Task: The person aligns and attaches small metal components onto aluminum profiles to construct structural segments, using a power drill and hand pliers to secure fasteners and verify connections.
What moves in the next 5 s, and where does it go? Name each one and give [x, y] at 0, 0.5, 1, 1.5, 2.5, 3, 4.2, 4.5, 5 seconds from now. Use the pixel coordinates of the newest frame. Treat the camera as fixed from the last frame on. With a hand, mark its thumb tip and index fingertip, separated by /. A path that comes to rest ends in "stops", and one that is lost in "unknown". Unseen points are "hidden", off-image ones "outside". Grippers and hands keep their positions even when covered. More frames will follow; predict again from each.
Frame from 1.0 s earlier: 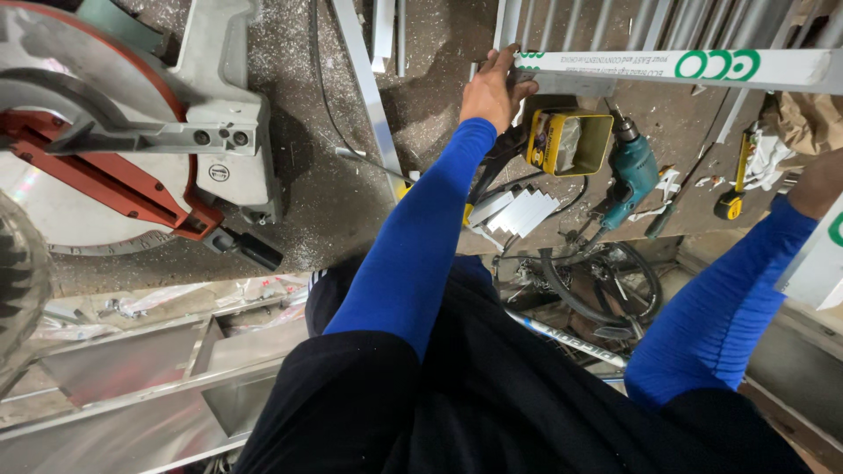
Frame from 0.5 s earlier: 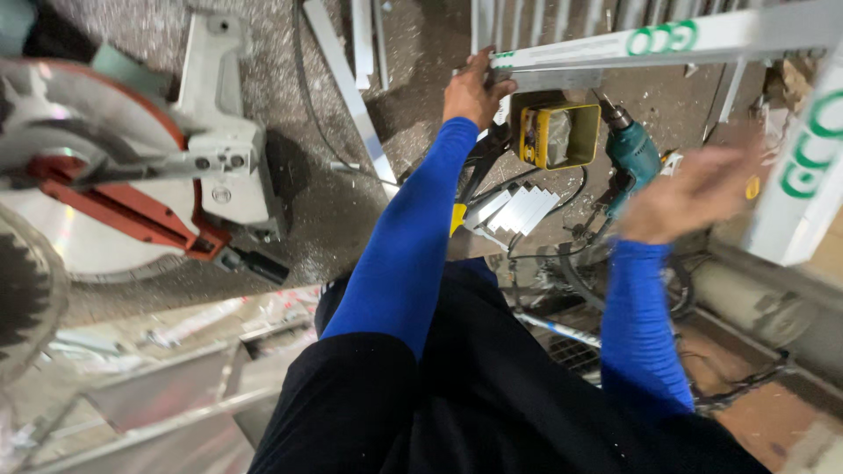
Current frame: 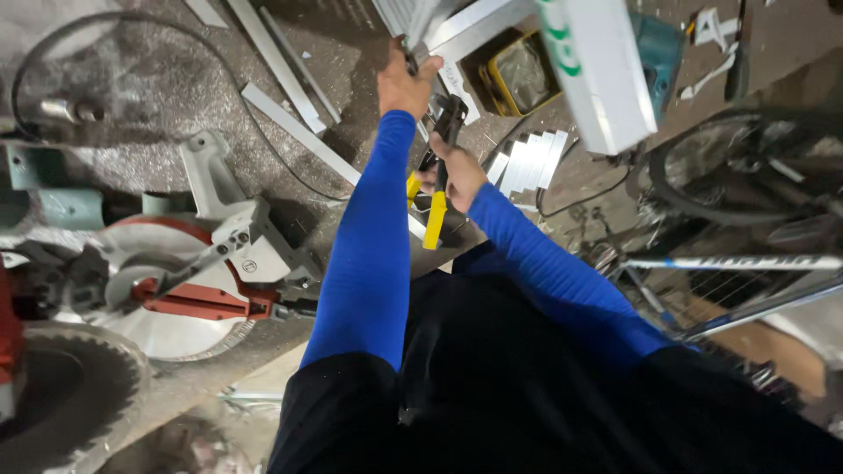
aluminum frame with white ECO film: [586, 46] [544, 53] [560, 59] [562, 69] [538, 76] [533, 76] [517, 51] [475, 49] [498, 46]
yellow-handled rivet pliers: [440, 158] [437, 155] [439, 155] [430, 155] [430, 147] [429, 141] [617, 79] [618, 57] [615, 73]
left hand: [440, 61]/[394, 39] [437, 57]/[393, 34] [440, 56]/[394, 37] [439, 60]/[395, 37] [438, 58]/[395, 39] [440, 57]/[389, 37] [445, 59]/[405, 40] [445, 60]/[406, 41] [446, 59]/[411, 47]
right hand: [438, 135]/[432, 148] [423, 158]/[423, 162] [426, 169]/[422, 166] [435, 132]/[411, 158] [433, 130]/[416, 156] [459, 123]/[415, 134] [612, 86]/[627, 84] [610, 71]/[629, 56] [433, 101]/[449, 89]

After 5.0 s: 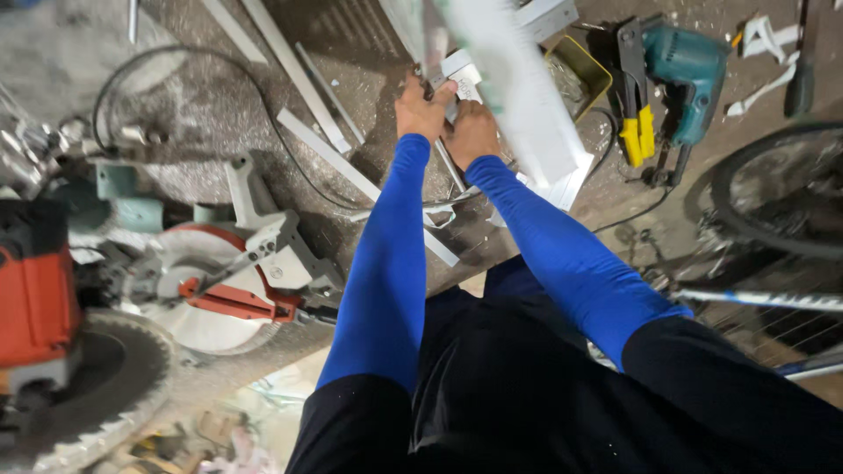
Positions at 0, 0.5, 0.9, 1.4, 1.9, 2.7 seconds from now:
aluminum frame with white ECO film: [507, 72] outside outside outside outside outside
short aluminum bracket piece: [466, 90] [466, 90] [468, 108] [474, 103] [465, 125] hidden
left hand: [453, 86]/[423, 73] [460, 77]/[420, 61] [455, 80]/[425, 82] [462, 88]/[429, 71] [470, 92]/[432, 71] [485, 110]/[429, 97]
right hand: [443, 124]/[460, 113] [477, 120]/[486, 100] [480, 127]/[494, 106] [495, 116]/[504, 107] [485, 132]/[483, 115] [491, 112]/[485, 116]

